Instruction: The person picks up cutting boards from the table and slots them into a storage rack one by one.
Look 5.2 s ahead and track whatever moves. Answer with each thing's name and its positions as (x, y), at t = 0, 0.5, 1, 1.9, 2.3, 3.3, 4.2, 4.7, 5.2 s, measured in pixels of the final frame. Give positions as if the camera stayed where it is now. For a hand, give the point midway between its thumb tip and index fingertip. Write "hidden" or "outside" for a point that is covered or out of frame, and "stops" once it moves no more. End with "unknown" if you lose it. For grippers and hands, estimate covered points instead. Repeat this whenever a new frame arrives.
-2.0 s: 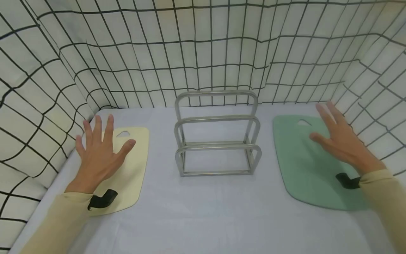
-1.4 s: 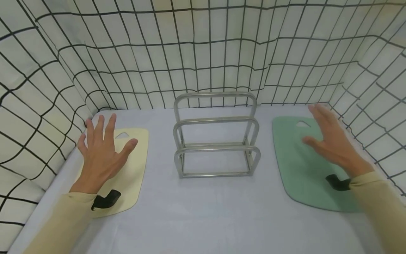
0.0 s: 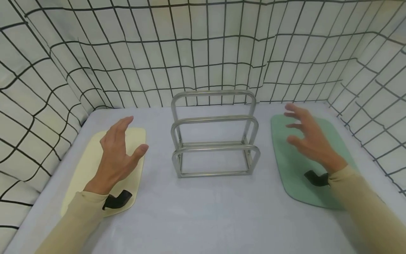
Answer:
left hand: (134, 131) (142, 132) (148, 135) (156, 141) (160, 143) (169, 148) (171, 152) stops
right hand: (273, 120) (265, 125) (255, 132) (251, 139) (248, 142) (244, 145) (241, 149) stops

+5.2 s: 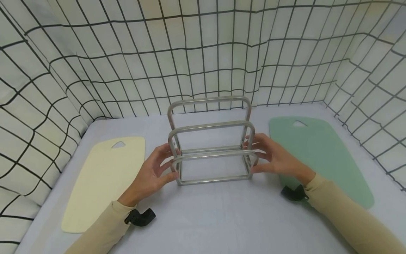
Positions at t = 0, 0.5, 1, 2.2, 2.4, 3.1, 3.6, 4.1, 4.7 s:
right hand: (240, 155) (240, 155) (240, 155) (238, 151) (238, 150) (237, 149) stops

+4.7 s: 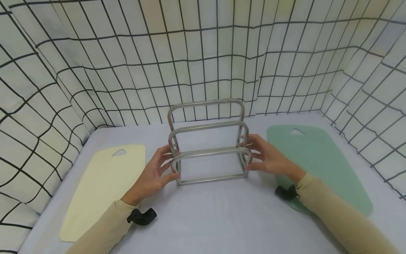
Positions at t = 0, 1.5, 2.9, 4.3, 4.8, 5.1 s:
silver metal rack: (209, 141) (207, 135) (206, 131) (206, 126) stops
left hand: (171, 161) (170, 154) (170, 148) (170, 143) stops
right hand: (235, 154) (233, 147) (231, 141) (230, 136) stops

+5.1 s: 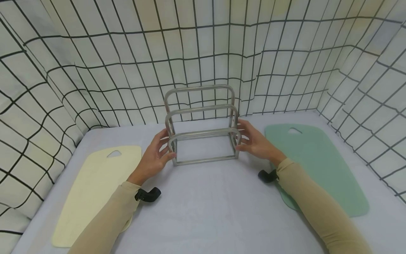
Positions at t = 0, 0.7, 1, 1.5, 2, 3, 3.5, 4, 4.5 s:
left hand: (165, 141) (165, 140) (165, 139) (165, 139) (161, 139) (155, 127) (169, 126) (199, 124) (230, 131)
right hand: (227, 134) (226, 133) (226, 132) (226, 132) (226, 132) (251, 127) (273, 123) (289, 122) (303, 126)

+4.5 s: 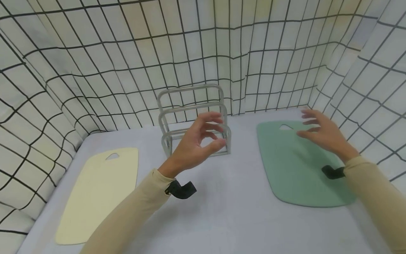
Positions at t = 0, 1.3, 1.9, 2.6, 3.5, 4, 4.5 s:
left hand: (215, 129) (249, 145) (254, 141) (253, 140) (251, 145) stops
right hand: (290, 122) (306, 134) (310, 135) (310, 137) (312, 139) (311, 138) (312, 136)

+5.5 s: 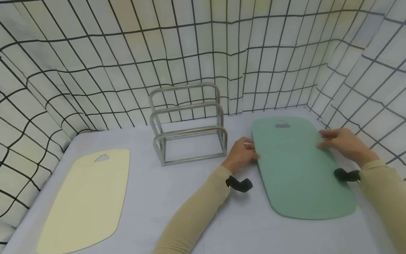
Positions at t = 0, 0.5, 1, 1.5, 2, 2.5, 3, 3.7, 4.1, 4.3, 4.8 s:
green cutting board: (299, 167) (296, 167) (291, 167) (290, 163) (290, 161) (289, 159) (288, 156) (289, 154) stops
left hand: (249, 149) (244, 147) (240, 145) (239, 141) (240, 139) (239, 137) (238, 134) (240, 132) stops
right hand: (309, 138) (307, 139) (304, 140) (307, 135) (308, 132) (307, 131) (308, 126) (311, 124) (312, 122) (313, 121) (314, 119)

